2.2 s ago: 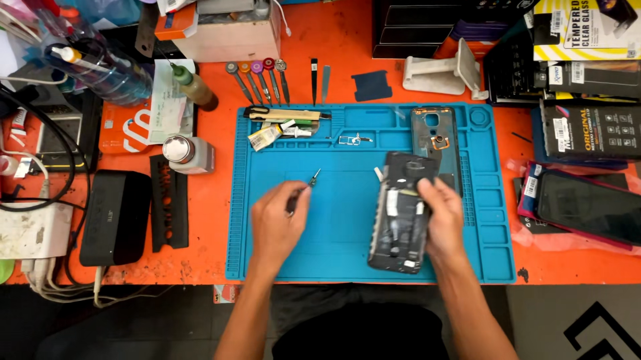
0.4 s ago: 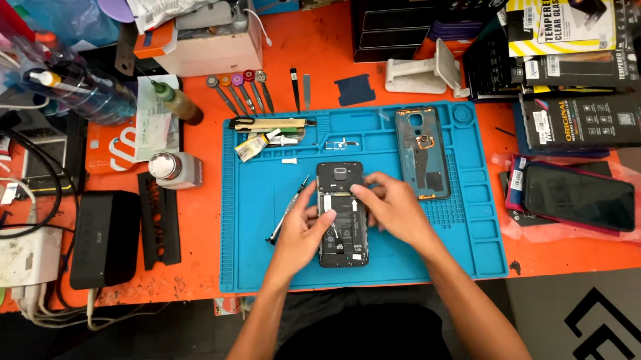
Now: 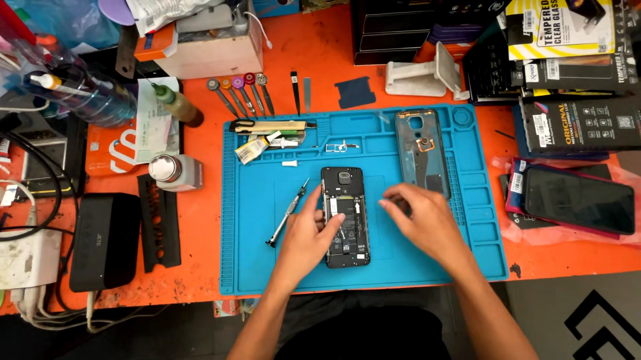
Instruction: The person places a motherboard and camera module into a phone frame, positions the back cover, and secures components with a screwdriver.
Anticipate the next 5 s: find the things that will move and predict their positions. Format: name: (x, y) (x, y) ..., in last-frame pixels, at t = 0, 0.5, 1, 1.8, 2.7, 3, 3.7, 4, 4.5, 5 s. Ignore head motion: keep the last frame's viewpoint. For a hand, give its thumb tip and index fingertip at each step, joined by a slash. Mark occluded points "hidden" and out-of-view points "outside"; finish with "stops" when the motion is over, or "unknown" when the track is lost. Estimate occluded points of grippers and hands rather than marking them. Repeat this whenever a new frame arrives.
small sensor module with orange flex cable: (425, 144) (424, 145) (425, 145) (425, 149) (331, 192) (328, 192) (325, 190) (329, 192) (341, 193) (343, 198)
black motherboard cover with camera window: (343, 181) (343, 183) (343, 183) (343, 183) (340, 181) (339, 181) (339, 174) (365, 146) (361, 162) (368, 161)
left hand: (339, 219)/(320, 189) (340, 217)/(318, 194) (335, 219)/(318, 194) (342, 222)/(323, 193) (330, 188)/(332, 177) (321, 189)/(327, 183) (315, 188)/(320, 179) (326, 192)/(335, 178) (334, 197)/(339, 181) (338, 193)/(345, 190)
right hand: (384, 204)/(382, 195) (422, 149)/(423, 133) (426, 149)/(428, 140) (427, 150)/(427, 143) (338, 193)/(334, 188) (347, 196)/(339, 172) (351, 172)/(346, 167) (374, 151)/(379, 151) (370, 177)/(371, 167) (360, 194)/(353, 187)

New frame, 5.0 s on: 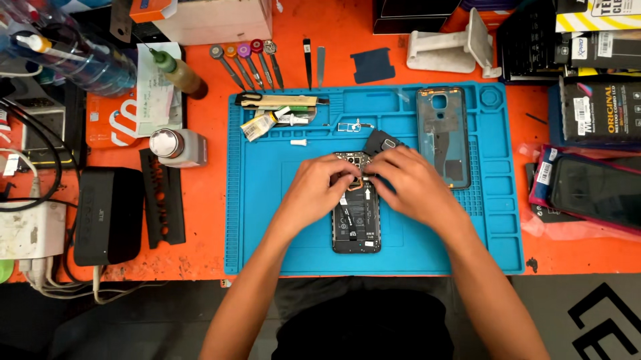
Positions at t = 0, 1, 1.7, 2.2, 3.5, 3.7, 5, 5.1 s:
right hand: (373, 179)/(366, 172) (379, 191)/(365, 185) (379, 191)/(366, 184) (378, 185)/(368, 176) (379, 190)/(363, 181) stops

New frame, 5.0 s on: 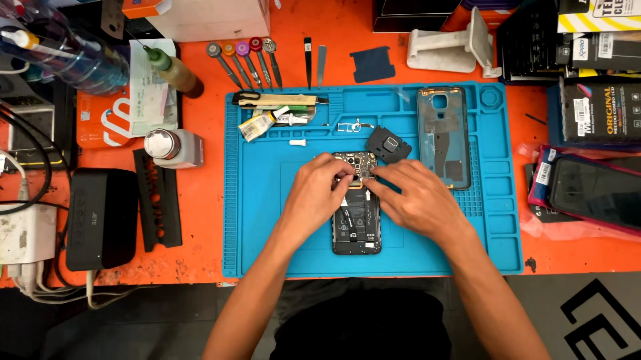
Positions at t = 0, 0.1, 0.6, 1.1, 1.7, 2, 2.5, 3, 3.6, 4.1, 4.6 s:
black motherboard cover with camera window: (389, 145) (389, 145) (389, 145) (389, 145) (388, 145) (387, 145) (387, 144) (392, 149) (364, 155) (357, 163) (353, 167)
left hand: (348, 177)/(353, 173) (348, 177)/(353, 173) (349, 178)/(354, 172) (349, 178)/(353, 172) (343, 182)/(348, 176) (341, 178)/(346, 170) (343, 180)/(346, 171) (353, 187)/(354, 182) (346, 188)/(353, 181) (348, 184)/(354, 176) (331, 180)/(333, 156)
right hand: (381, 190)/(364, 184) (381, 190)/(364, 184) (373, 194)/(361, 180) (387, 191)/(370, 181) (397, 165)/(398, 130) (397, 163)/(402, 138) (392, 167)/(397, 134) (398, 152)/(401, 127) (367, 150)/(365, 126) (354, 165)/(341, 153) (372, 168)/(366, 147)

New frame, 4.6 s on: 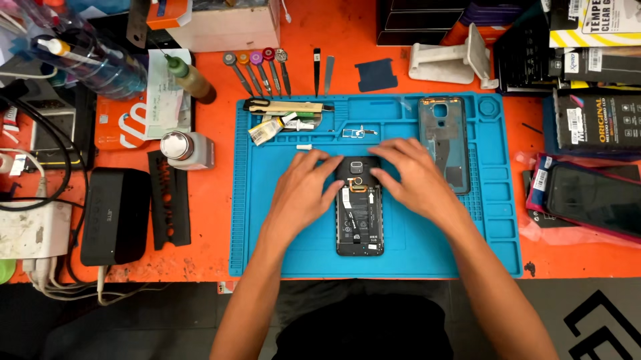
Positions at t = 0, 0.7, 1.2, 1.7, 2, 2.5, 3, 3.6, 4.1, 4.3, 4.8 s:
silver precision screwdriver: hidden hidden hidden hidden hidden hidden hidden hidden (302, 188) (320, 177) (318, 141)
left hand: (337, 182)/(339, 159) (337, 180)/(339, 158) (339, 181)/(339, 161) (337, 178)/(341, 163) (341, 177)/(340, 159) (340, 180)/(341, 165) (340, 181)/(342, 163) (323, 179)/(328, 162) (306, 190)/(297, 190) (326, 182)/(316, 178) (317, 151)/(319, 137)
right hand: (376, 171)/(371, 151) (380, 181)/(376, 154) (379, 182)/(375, 158) (382, 188)/(377, 176) (385, 189)/(377, 180) (381, 192)/(376, 180) (377, 180)/(381, 178) (373, 181)/(371, 173) stops

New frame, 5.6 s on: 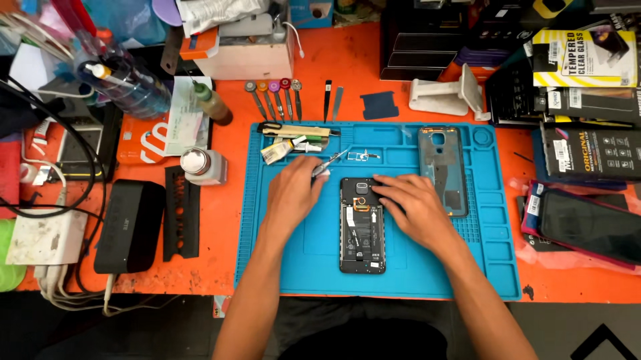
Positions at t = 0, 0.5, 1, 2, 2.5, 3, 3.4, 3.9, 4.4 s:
left hand: (326, 179)/(322, 167) (327, 181)/(328, 172) (318, 174)/(317, 163) (317, 175)/(322, 167) (312, 175)/(320, 167) (321, 175)/(319, 165) (319, 173)/(319, 165) (321, 175)/(318, 166) (325, 171)/(320, 167)
right hand: (381, 199)/(373, 191) (385, 199)/(378, 191) (388, 200)/(380, 191) (385, 199)/(377, 190) (384, 197)/(375, 186) (372, 165)/(369, 151) (369, 160)/(367, 156) (373, 162)/(368, 155) (370, 159)/(363, 156)

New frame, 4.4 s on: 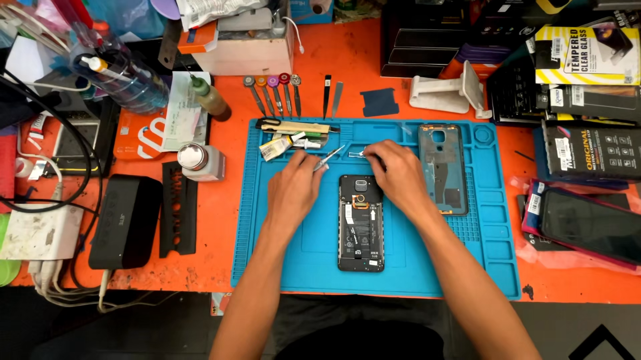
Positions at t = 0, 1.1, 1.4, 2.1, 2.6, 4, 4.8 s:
silver precision screwdriver: (319, 165) (324, 165) (319, 191) (338, 173) (336, 166) (333, 166) (320, 160)
left hand: (324, 169)/(320, 164) (328, 172)/(324, 163) (323, 198)/(321, 180) (351, 179)/(350, 158) (343, 174)/(329, 147) (341, 173)/(328, 150) (325, 164)/(311, 143)
right hand: (370, 157)/(363, 154) (394, 205)/(387, 187) (398, 238)/(391, 226) (375, 178)/(368, 167) (367, 179)/(360, 176) (367, 174)/(362, 170) (373, 169)/(364, 167)

